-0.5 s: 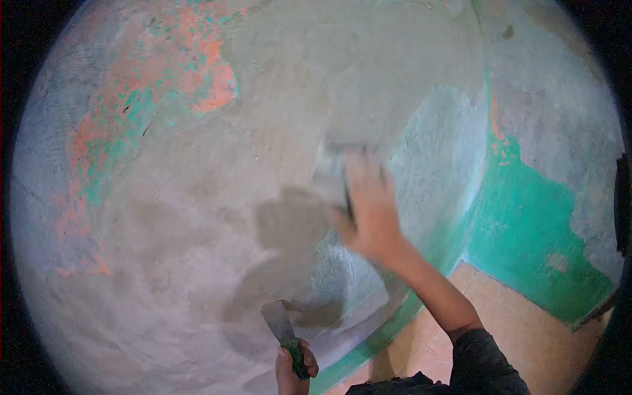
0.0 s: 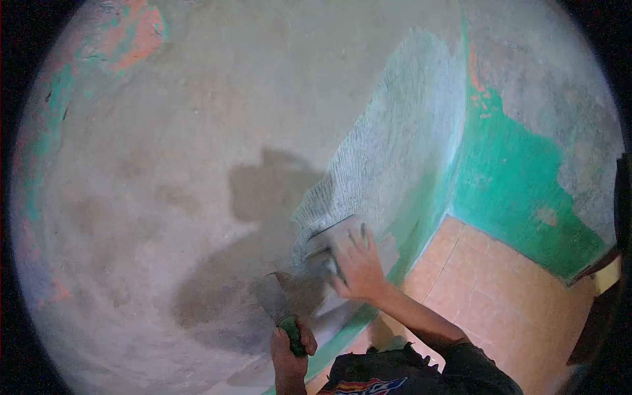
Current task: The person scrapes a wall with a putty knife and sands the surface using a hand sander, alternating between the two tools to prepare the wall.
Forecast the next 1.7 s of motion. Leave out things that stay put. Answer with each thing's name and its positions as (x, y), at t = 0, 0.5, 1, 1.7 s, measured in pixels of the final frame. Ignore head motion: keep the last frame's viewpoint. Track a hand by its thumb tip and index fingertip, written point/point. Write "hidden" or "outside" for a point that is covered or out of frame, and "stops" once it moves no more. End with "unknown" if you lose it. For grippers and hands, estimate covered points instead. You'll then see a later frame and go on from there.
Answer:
putty knife with green handle: (283, 314) (284, 312) (287, 320) (299, 307)
hand sander block: (334, 247) (357, 267) (355, 256) (331, 164)
left hand: (273, 330)/(298, 321) (276, 326)/(302, 322) (275, 332)/(300, 326) (291, 318)/(316, 313)
right hand: (332, 271)/(338, 230) (347, 279)/(367, 254) (351, 263)/(368, 237) (324, 205)/(318, 143)

